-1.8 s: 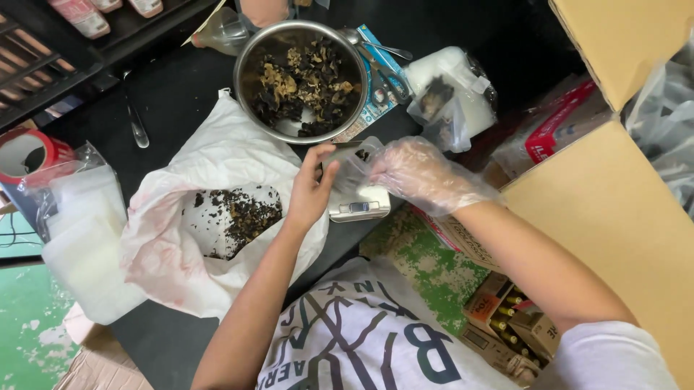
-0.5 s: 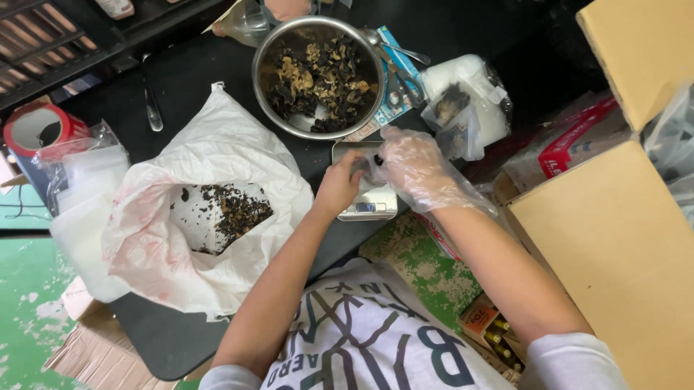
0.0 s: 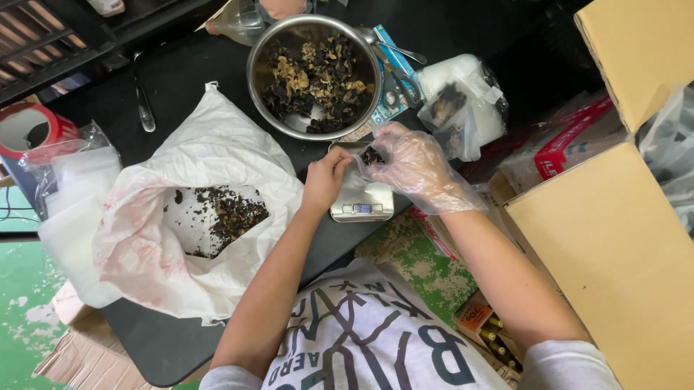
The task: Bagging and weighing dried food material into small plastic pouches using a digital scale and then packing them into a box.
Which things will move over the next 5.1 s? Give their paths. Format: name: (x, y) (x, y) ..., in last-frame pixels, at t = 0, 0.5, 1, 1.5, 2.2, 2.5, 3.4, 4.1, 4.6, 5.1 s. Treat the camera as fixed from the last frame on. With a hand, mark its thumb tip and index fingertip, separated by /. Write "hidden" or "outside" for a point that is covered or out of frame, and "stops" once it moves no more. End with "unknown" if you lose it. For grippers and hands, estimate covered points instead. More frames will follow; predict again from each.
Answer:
clump of dried black fungus: hidden hidden hidden hidden (326, 76) (289, 127) (219, 193) (215, 211) (210, 202) (209, 211)
left hand: (348, 161)/(349, 162) (330, 167)/(332, 145) (291, 173)/(296, 166) (296, 191)/(300, 179) (287, 197)/(291, 188) (306, 129)/(294, 115) (211, 199)/(205, 195) (214, 213)/(211, 205) (204, 209)/(205, 201) (189, 208)/(202, 203)
right hand: (364, 170)/(376, 150) (371, 106)/(382, 62) (360, 102)/(358, 94) (317, 119)/(317, 124) (335, 66)/(319, 61) (303, 130)/(285, 100) (213, 191)/(226, 183) (211, 214)/(215, 197) (211, 209)/(218, 191) (219, 214)/(220, 199)

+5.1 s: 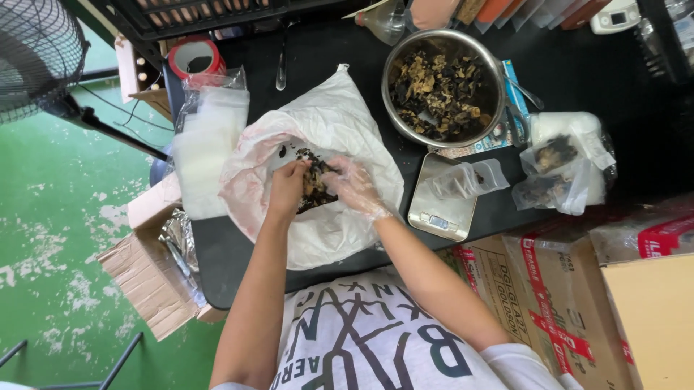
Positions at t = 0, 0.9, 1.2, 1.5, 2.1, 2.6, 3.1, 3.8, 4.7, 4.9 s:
clump of dried black fungus: (314, 171) (321, 171) (313, 175) (358, 170) (317, 159) (293, 153) (334, 177) (332, 175) hidden hidden
left hand: (300, 162)/(309, 162) (314, 167)/(315, 167) (307, 168)/(312, 167) (347, 170)/(347, 166) (325, 168)/(331, 166) (305, 180)/(299, 154) (346, 194)/(341, 166) (328, 181)/(326, 182) (353, 168)/(349, 167) (434, 168)/(438, 159)
right hand: (323, 176)/(326, 164) (337, 152)/(333, 156) (334, 175)/(328, 156) (374, 169)/(374, 165) (503, 164)/(504, 157) (345, 203)/(335, 196) (344, 184)/(347, 162) (334, 185)/(341, 173) (494, 178)/(493, 167) (508, 186)/(500, 174)

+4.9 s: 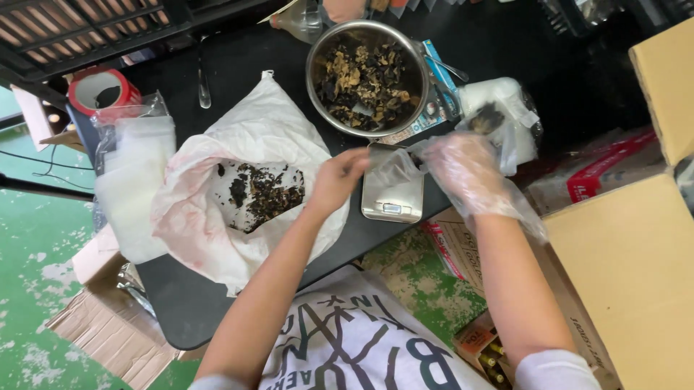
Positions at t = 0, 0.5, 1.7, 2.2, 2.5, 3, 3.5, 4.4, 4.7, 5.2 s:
small clear plastic pouch: (397, 166) (403, 172) (411, 167) (411, 167) (411, 167) (411, 167) (411, 167) (399, 179) (385, 179) (385, 179)
clump of dried black fungus: hidden hidden hidden hidden hidden (234, 189) (227, 204) (249, 205) (267, 200) (268, 207)
left hand: (367, 160)/(370, 151) (404, 155)/(407, 153) (339, 173)/(345, 168) (252, 207)/(246, 182) (248, 197)/(236, 184) (244, 202)/(233, 179) (235, 214)/(218, 193) (257, 216)/(244, 192) (270, 212)/(265, 187) (276, 209)/(269, 199)
right hand: (441, 164)/(431, 154) (413, 164)/(411, 167) (341, 196)/(342, 200) (264, 220)/(262, 209) (272, 199)/(267, 193) (275, 197)/(270, 186) (259, 186)/(261, 181) (416, 161)/(409, 165) (315, 189)/(317, 172) (269, 203)/(267, 206)

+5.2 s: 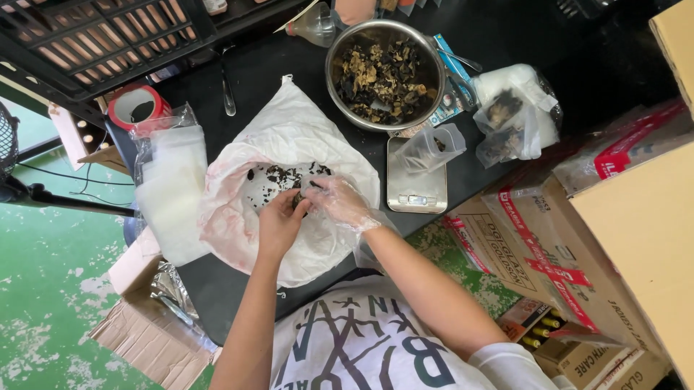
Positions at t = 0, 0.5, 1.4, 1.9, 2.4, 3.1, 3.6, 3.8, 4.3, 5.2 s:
clump of dried black fungus: (300, 199) (298, 189) (275, 191) (282, 192) (286, 193) (295, 196) (287, 187) (283, 183) (275, 174) (302, 189)
left hand: (307, 201)/(299, 192) (296, 192)/(295, 193) (262, 190)/(274, 189) (287, 189)/(282, 187) (296, 191)/(290, 185) (307, 198)/(290, 201) (296, 193)/(287, 207) (288, 187)/(291, 208) (280, 173)/(291, 197) (312, 198)/(303, 182)
right hand: (302, 194)/(300, 198) (296, 184)/(303, 173) (284, 200)/(279, 187) (444, 147)/(450, 126) (382, 155)/(378, 145) (305, 207)/(297, 201) (299, 204)/(298, 214) (295, 203)/(299, 213) (329, 178)/(322, 174) (305, 193)/(305, 184)

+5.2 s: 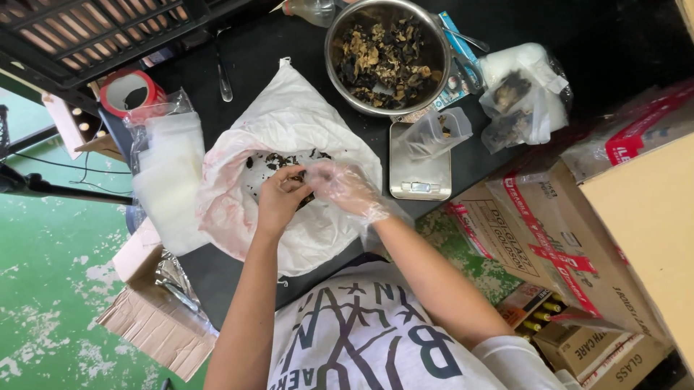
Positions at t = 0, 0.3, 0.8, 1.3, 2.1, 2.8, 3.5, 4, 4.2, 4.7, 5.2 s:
left hand: (311, 187)/(302, 170) (310, 187)/(297, 175) (300, 177)/(297, 194) (303, 176)/(314, 183) (314, 205)/(305, 177) (297, 181)/(293, 174) (286, 183)/(286, 175) (304, 179)/(307, 172) (394, 138)/(398, 124) (373, 136)/(377, 126) (288, 186)/(287, 172)
right hand: (303, 182)/(303, 173) (316, 172)/(313, 182) (307, 176)/(303, 175) (305, 185)/(298, 174) (320, 200)/(305, 174) (298, 187)/(294, 175) (304, 170)/(306, 156) (316, 183)/(313, 165) (326, 191)/(323, 182) (310, 196)/(315, 194) (306, 182)/(311, 192)

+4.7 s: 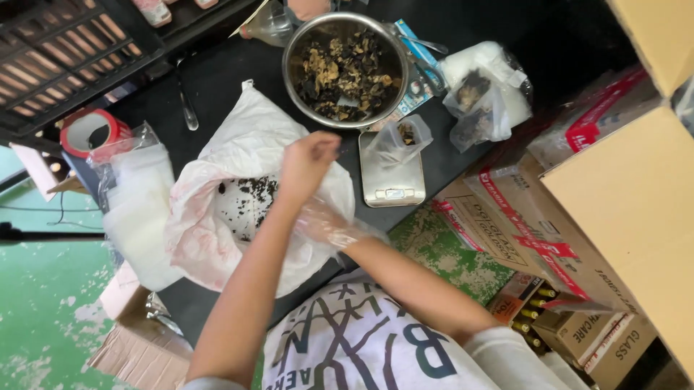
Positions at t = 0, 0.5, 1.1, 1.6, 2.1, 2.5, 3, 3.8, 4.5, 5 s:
small clear plastic pouch: (400, 140) (399, 153) (397, 171) (409, 258) (399, 260) (396, 260) (399, 259) (399, 272) (398, 266) (394, 260)
left hand: (337, 151)/(340, 140) (262, 206)/(259, 193) (408, 202)/(389, 150) (437, 252)/(426, 236) (425, 252)/(416, 232) (423, 244)/(416, 229) (418, 243)/(412, 226) (429, 243)/(422, 232) (424, 250)/(412, 244) (419, 233)/(399, 244)
right hand: (287, 213)/(292, 210) (281, 200)/(287, 209) (412, 178)/(419, 181) (423, 238)/(413, 246) (409, 212)/(407, 227) (415, 231)/(413, 237) (414, 208)/(395, 198) (388, 238)/(409, 242) (408, 237)/(424, 240) (425, 238)/(423, 243)

